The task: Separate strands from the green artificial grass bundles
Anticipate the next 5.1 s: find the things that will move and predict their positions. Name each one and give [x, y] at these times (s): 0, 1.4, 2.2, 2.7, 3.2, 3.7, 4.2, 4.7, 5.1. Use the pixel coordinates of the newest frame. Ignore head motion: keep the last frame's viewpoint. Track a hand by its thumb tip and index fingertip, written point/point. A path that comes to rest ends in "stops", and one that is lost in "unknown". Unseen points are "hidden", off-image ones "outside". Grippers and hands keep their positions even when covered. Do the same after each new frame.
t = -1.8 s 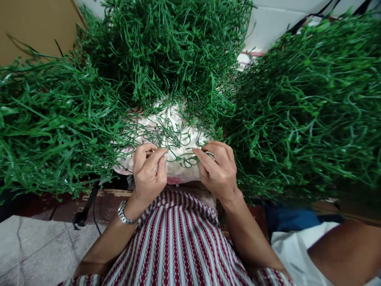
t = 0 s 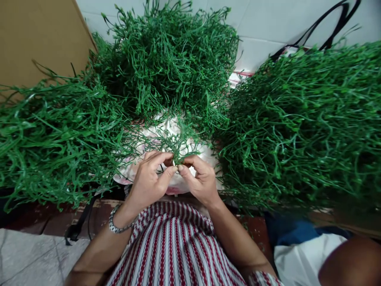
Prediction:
green artificial grass sprig: [177, 154] [182, 166] [183, 174] [192, 187] [197, 191] [197, 199] [173, 184] [174, 179] [176, 191]
left hand: [174, 166]/[174, 161] [177, 173]/[177, 174] [179, 183]/[178, 186] [173, 196]/[171, 207] [177, 201]/[171, 216] [174, 206]/[168, 223] [167, 183]/[163, 191] [173, 180]/[172, 186] [164, 193]/[164, 202]
right hand: [179, 166]/[180, 166] [181, 178]/[182, 175] [181, 183]/[181, 183] [181, 200]/[182, 201] [186, 206]/[188, 212] [190, 215]/[197, 222] [209, 186]/[200, 183] [176, 184]/[172, 182] [201, 217]/[210, 226]

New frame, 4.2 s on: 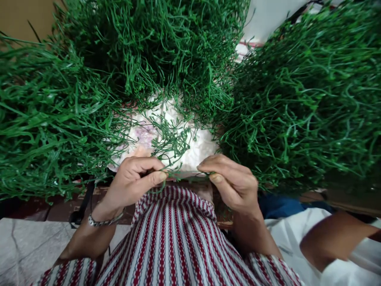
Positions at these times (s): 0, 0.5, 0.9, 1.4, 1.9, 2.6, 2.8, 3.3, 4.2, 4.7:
green artificial grass sprig: [173, 173] [174, 168] [176, 181] [180, 158] [179, 171] [181, 166] [181, 164] [181, 168] [176, 165] [175, 181]
left hand: [166, 173]/[162, 181] [172, 169]/[172, 175] [163, 183]/[163, 193] [181, 160]/[181, 162] [184, 162]/[176, 169] [183, 164]/[179, 167] [182, 163]/[179, 165] [182, 159]/[180, 162] [175, 148]/[173, 151] [180, 159]/[174, 163]
right hand: [213, 174]/[202, 172] [176, 174]/[172, 171] [204, 208]/[213, 214] [178, 170]/[179, 159] [181, 179]/[182, 182] [179, 175]/[179, 163] [178, 174]/[177, 161] [180, 169]/[180, 171] [178, 165]/[183, 174] [179, 180]/[183, 186]

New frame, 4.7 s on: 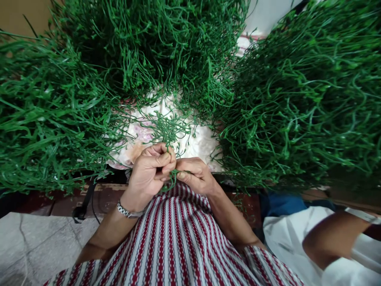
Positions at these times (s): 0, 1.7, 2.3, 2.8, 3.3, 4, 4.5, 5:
green artificial grass sprig: [171, 175] [195, 168] hidden hidden hidden hidden hidden hidden
green artificial grass sprig: hidden hidden hidden [194, 167] [183, 159] [184, 153] [187, 155] [185, 164]
left hand: [176, 153]/[170, 157] [184, 143]/[178, 147] [184, 136]/[182, 141] [189, 175]/[193, 181] [175, 166]/[180, 156] [173, 153]/[182, 151] [179, 153]/[181, 157] [178, 162]/[178, 167]
right hand: [176, 175]/[180, 180] [195, 163]/[188, 166] unknown

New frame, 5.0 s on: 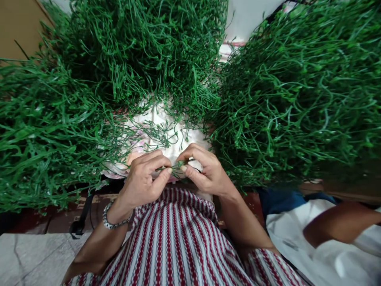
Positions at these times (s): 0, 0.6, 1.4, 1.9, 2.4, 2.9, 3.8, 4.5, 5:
green artificial grass sprig: [176, 169] [180, 170] [180, 184] [178, 204] [175, 164] [175, 172] [187, 185] [176, 173] [182, 181]
left hand: [170, 167]/[170, 172] [176, 171]/[177, 175] [168, 183]/[171, 191] [161, 193]/[168, 200] [172, 165]/[176, 164] [174, 174]/[174, 171] [175, 183]/[169, 192] [170, 175]/[173, 181] [172, 177]/[169, 185]
right hand: [183, 167]/[180, 163] [183, 170]/[181, 167] [188, 186]/[187, 190] [227, 196]/[220, 201] [168, 174]/[168, 159] [177, 177]/[173, 172] [183, 179]/[179, 182] [180, 177]/[173, 177] [189, 181]/[185, 186]

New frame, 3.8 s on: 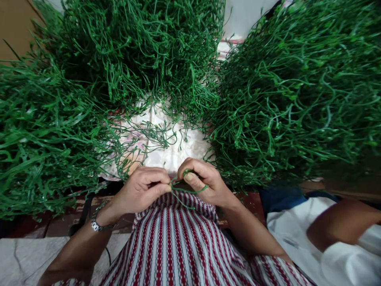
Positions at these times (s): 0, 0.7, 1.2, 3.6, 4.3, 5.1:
green artificial grass sprig: [186, 188] [175, 175] [181, 183] hidden hidden hidden
green artificial grass sprig: hidden hidden hidden [155, 154] [164, 167] [166, 176]
left hand: [174, 186]/[168, 195] [168, 176]/[171, 182] [171, 179]/[168, 188] [142, 177]/[147, 178] [153, 180]/[155, 182] [160, 185]/[164, 172]
right hand: [182, 181]/[178, 184] [179, 179]/[172, 179] [188, 183]/[184, 188] [169, 163]/[169, 161] [159, 195]/[163, 183] [180, 177]/[173, 174]

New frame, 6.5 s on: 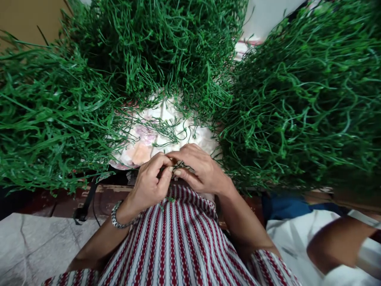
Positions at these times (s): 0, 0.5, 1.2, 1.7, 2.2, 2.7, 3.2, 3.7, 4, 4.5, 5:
green artificial grass sprig: [177, 167] [178, 169] [177, 182] [175, 176] [176, 173] [177, 180] [174, 218] [179, 166] [177, 166] [172, 176] [160, 188]
left hand: [169, 167]/[171, 171] [174, 168]/[175, 172] [170, 179]/[172, 184] [168, 171]/[170, 177] [172, 168]/[173, 175] [177, 180]/[169, 187] [177, 215]/[160, 221] [174, 168]/[168, 175] [172, 158]/[170, 165] [171, 157]/[170, 163] [165, 149]/[161, 156]
right hand: [175, 172]/[167, 155] [176, 172]/[173, 161] [181, 182]/[178, 177] [202, 182]/[197, 171] [170, 180]/[167, 167] [177, 184]/[178, 186] [180, 220]/[194, 219] [188, 162]/[183, 164] [170, 167]/[171, 155] [172, 172]/[171, 171] [174, 181]/[178, 186]

